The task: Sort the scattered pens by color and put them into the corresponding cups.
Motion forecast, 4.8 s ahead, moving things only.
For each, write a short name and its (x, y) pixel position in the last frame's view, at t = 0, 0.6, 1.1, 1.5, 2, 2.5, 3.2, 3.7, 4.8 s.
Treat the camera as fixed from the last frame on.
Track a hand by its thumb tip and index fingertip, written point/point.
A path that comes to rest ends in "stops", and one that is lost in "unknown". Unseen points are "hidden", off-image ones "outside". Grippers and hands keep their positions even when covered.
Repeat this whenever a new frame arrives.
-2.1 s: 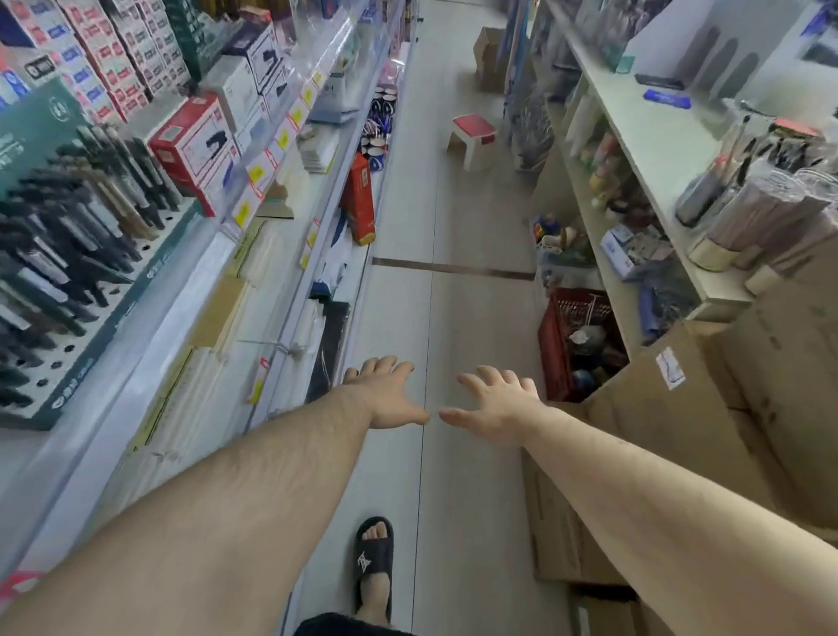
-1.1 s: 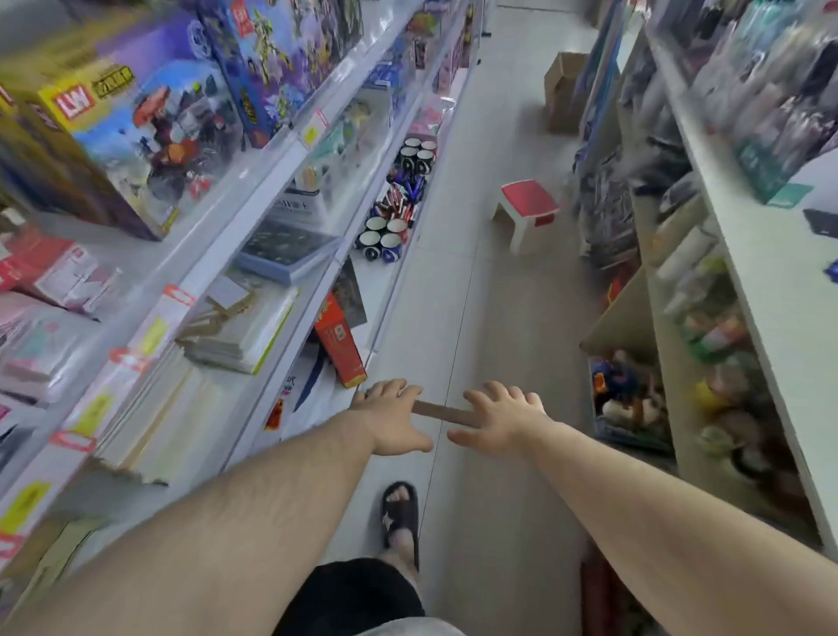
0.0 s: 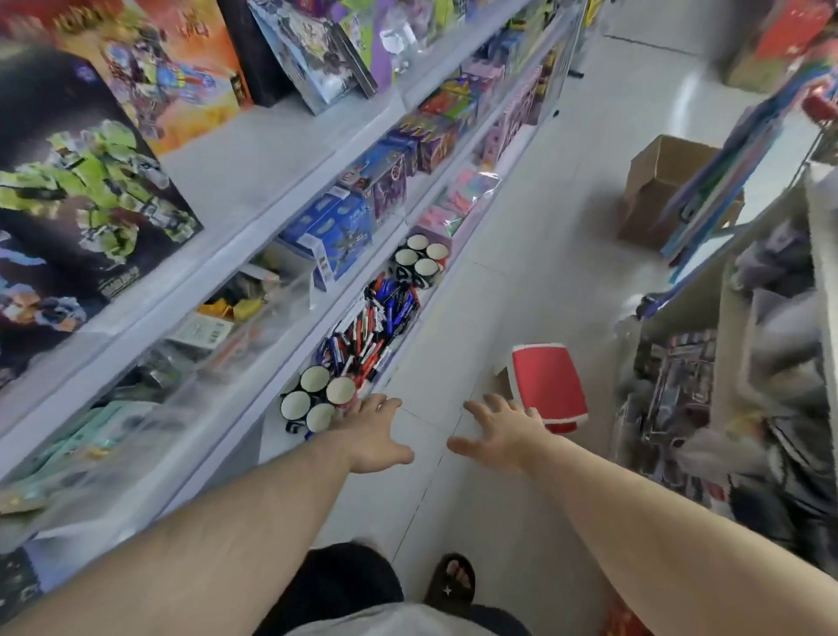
left hand: (411, 453)/(401, 394) (423, 282)/(403, 260) (407, 258)/(383, 249) (439, 263)/(414, 262) (402, 315)/(379, 309) (407, 318)/(384, 310) (394, 315)/(374, 304) (395, 311)/(377, 298) (384, 337)/(363, 332)
right hand: (448, 436)/(466, 398) (443, 262)/(447, 246) (419, 238)/(406, 226) (442, 252)/(421, 250) (411, 308)/(394, 302) (417, 310)/(399, 298) (414, 305)/(400, 294) (415, 303)/(401, 295) (393, 325)/(361, 323)

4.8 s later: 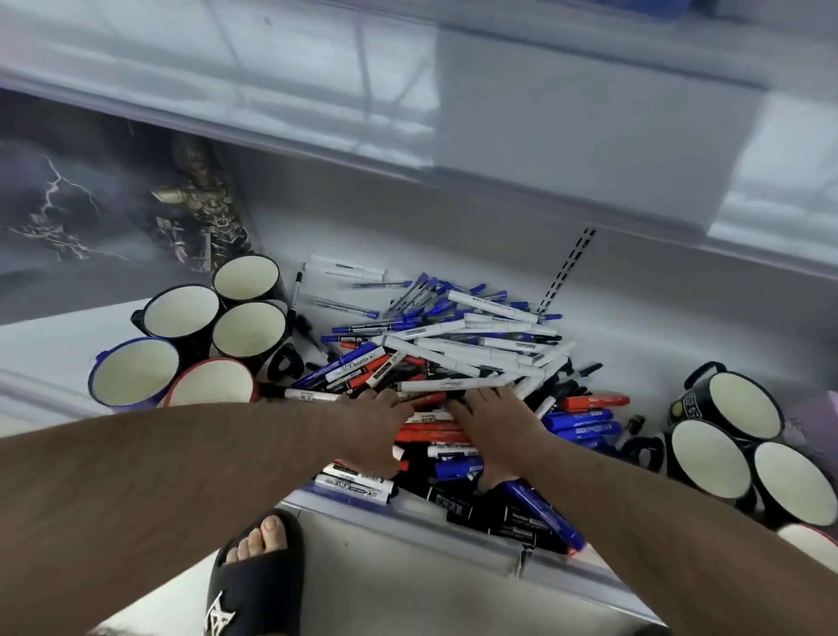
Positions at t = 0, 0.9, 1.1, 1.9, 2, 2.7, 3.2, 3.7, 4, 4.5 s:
bunch of mixed-color markers: hidden (467, 373) (508, 349) (605, 494) (618, 516) (656, 589) (681, 606) (748, 603) outside (781, 623)
red marker: hidden hidden hidden hidden hidden (718, 570) (793, 621) outside outside outside
white marker with black cap: hidden hidden hidden hidden hidden (707, 615) (740, 629) outside outside outside
red marker: hidden hidden hidden hidden hidden hidden (712, 516) (793, 530) outside (799, 545)
white marker with black cap: hidden hidden hidden hidden hidden (675, 458) (738, 478) (830, 493) outside (822, 525)
thick blue marker: hidden (490, 393) (505, 357) (648, 588) (659, 614) outside outside outside outside outside
left hand: (404, 467)/(414, 403) (401, 429)/(399, 371) (417, 431)/(408, 372) (699, 526)/(674, 508) (692, 538)/(703, 538) outside/(733, 604) outside/(748, 632) outside outside outside
right hand: (476, 484)/(448, 395) (506, 414)/(505, 374) (500, 402)/(515, 384) (624, 618)/(591, 533) outside/(602, 546) (807, 508)/(798, 527) (820, 551)/(798, 504) outside outside outside

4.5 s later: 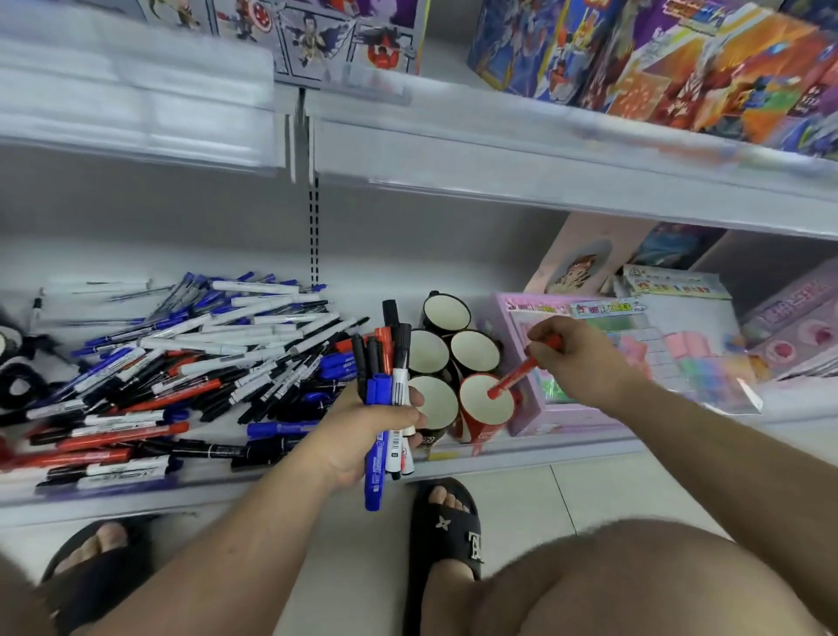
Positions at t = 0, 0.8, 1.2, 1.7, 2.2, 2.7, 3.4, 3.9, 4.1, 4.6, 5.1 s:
bunch of mixed-color markers: (384, 404) (384, 393) (376, 398) (360, 401) (384, 402) (389, 408) (362, 414) (338, 402) (339, 402) (376, 404) (383, 409)
red marker: (522, 368) (473, 382) (521, 379) (480, 408) hidden hidden hidden hidden hidden hidden hidden
white marker with black cap: (398, 400) (428, 375) (511, 368) (480, 404) (487, 416) (487, 416) (487, 416) (487, 416) hidden hidden hidden
red marker: (385, 357) (394, 380) (381, 392) (369, 394) (393, 398) (404, 400) (520, 347) (488, 389) (478, 400) stops
white marker with black cap: (393, 341) (404, 362) (392, 382) (380, 384) (406, 384) (420, 399) (538, 355) (490, 400) (483, 410) stops
white marker with black cap and barcode: hidden hidden hidden hidden hidden hidden (375, 409) (354, 392) (355, 392) (384, 421) (383, 443)
thick blue marker: (377, 442) (380, 425) (369, 433) (354, 436) (370, 440) (373, 452) (359, 440) (336, 431) (337, 431) (365, 440) (369, 446)
left hand: (420, 421)/(421, 405) (418, 394)/(415, 383) (397, 410)/(403, 387) (386, 413)/(394, 390) (409, 425)/(417, 398) (421, 439)/(428, 407) (397, 393)/(407, 389) (367, 384)/(376, 369) (371, 388)/(383, 373) (408, 403)/(419, 378) (421, 412)/(432, 390)
right hand: (529, 345)/(526, 342) (430, 319)/(443, 330) (547, 342)/(544, 346) (494, 396)/(494, 393) (458, 311)/(453, 295) (402, 350)/(427, 336) (578, 316)/(572, 310) (517, 373)/(512, 387) (490, 381)/(490, 392) (394, 325)/(397, 311) (388, 345)/(388, 337)

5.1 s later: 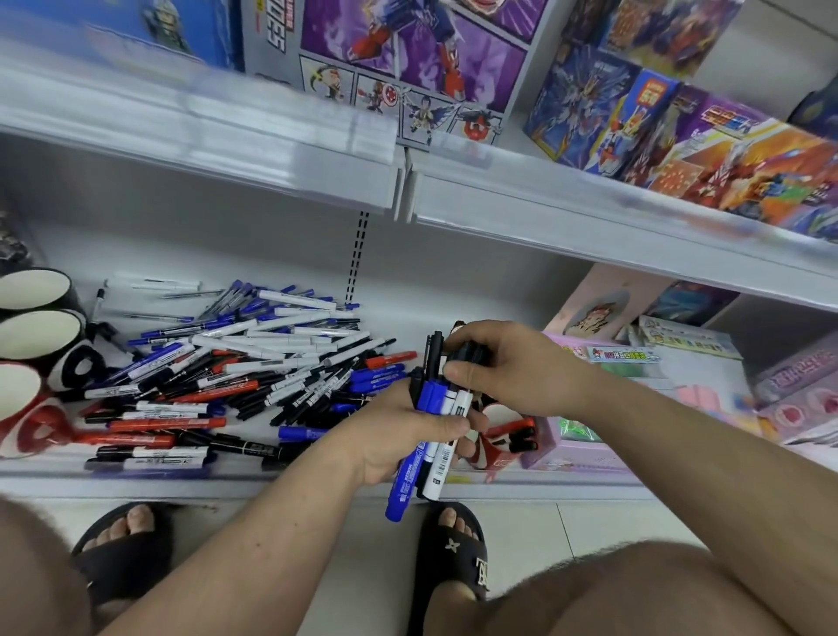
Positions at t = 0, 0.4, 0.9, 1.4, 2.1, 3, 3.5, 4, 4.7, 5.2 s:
bunch of mixed-color markers: (431, 420) (434, 438) (382, 430) (362, 417) (406, 413) (399, 430) (405, 416) (416, 415) (378, 416) (386, 416)
pair of white markers with black caps: (458, 393) (469, 396) (511, 371) (456, 425) stops
white marker with black cap and barcode: (445, 443) (452, 452) (397, 424) (375, 414) (424, 409) (526, 417) (515, 435) stops
thick blue marker: (415, 451) (410, 467) (374, 453) (355, 444) (399, 440) (396, 446) (398, 443) (407, 455) (503, 377) (498, 388)
left hand: (464, 426)/(475, 407) (461, 460)/(476, 444) (419, 423)/(420, 418) (389, 418)/(399, 390) (434, 417)/(452, 387) (445, 405)/(426, 420) (448, 427)/(427, 416) (461, 404)/(452, 408) (401, 396)/(413, 381) (412, 397)/(425, 387)
right hand: (442, 363)/(440, 356) (479, 356)/(471, 358) (560, 357)/(551, 350) (482, 411)/(481, 411) (450, 337)/(449, 340) (564, 403)/(549, 398) (499, 364)/(493, 363) (444, 396)/(443, 392) (534, 373)/(528, 375) (515, 367)/(495, 358)

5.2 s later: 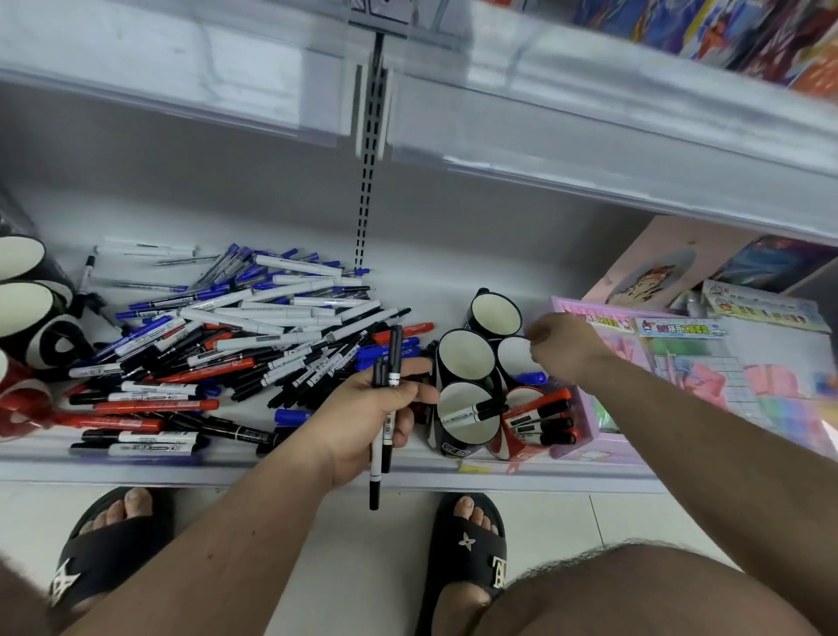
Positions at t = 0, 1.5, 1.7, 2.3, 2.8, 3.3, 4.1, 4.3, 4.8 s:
bunch of black-and-white markers: hidden hidden hidden hidden hidden (300, 357) (299, 330) (282, 318) (248, 308)
left hand: (415, 390)/(433, 378) (388, 412)/(380, 382) (348, 419)/(344, 397) (297, 400)/(281, 346) (317, 407)/(296, 340) (326, 397)/(296, 356) (287, 361)/(286, 332) (283, 347)/(279, 320) (279, 330)/(274, 317)
right hand: (547, 348)/(522, 336) (505, 405)/(493, 389) (514, 374)/(502, 352) (359, 412)/(357, 375) (333, 430)/(335, 420) (336, 425)/(334, 424) (390, 367)/(388, 369) (396, 372)/(392, 373) (310, 332)/(325, 345)

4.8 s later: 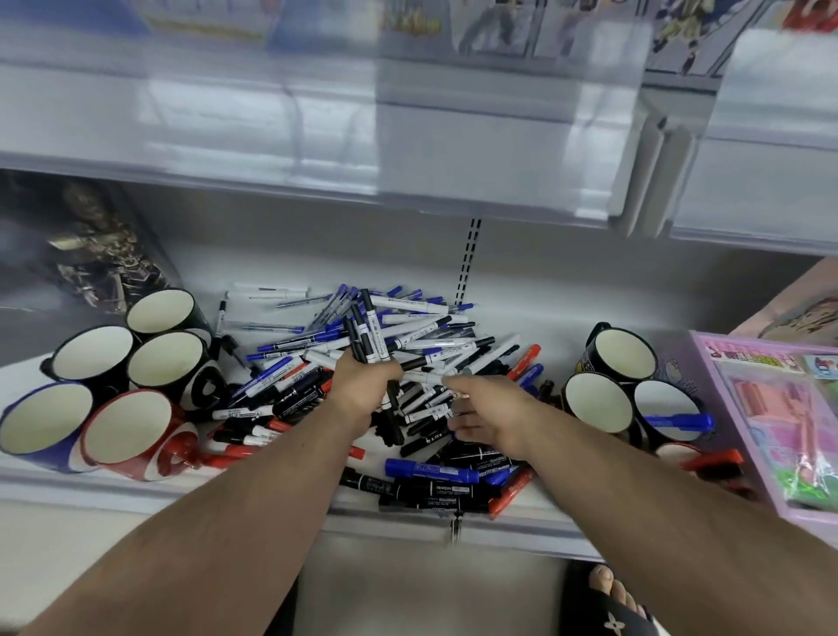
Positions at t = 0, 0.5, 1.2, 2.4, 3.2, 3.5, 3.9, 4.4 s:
bunch of black-and-white markers: (372, 354) (376, 367) (378, 358) (498, 437) (503, 458) (492, 457) (502, 455) (546, 464)
slim black-and-white markers: hidden (495, 338) (439, 428) (748, 561) (746, 493) (654, 487) (640, 488) hidden
left hand: (401, 377)/(395, 363) (405, 376)/(401, 357) (387, 333)/(385, 330) (544, 404)/(539, 415) (532, 431)/(530, 423) (522, 433)/(516, 414) (536, 434)/(533, 408) (577, 422)/(569, 384)
right hand: (436, 381)/(447, 392) (484, 324)/(475, 326) (440, 365)/(417, 396) (640, 484)/(625, 483) (791, 467)/(752, 455) (680, 461)/(651, 446) (670, 426)/(652, 402) (549, 461)/(624, 502)

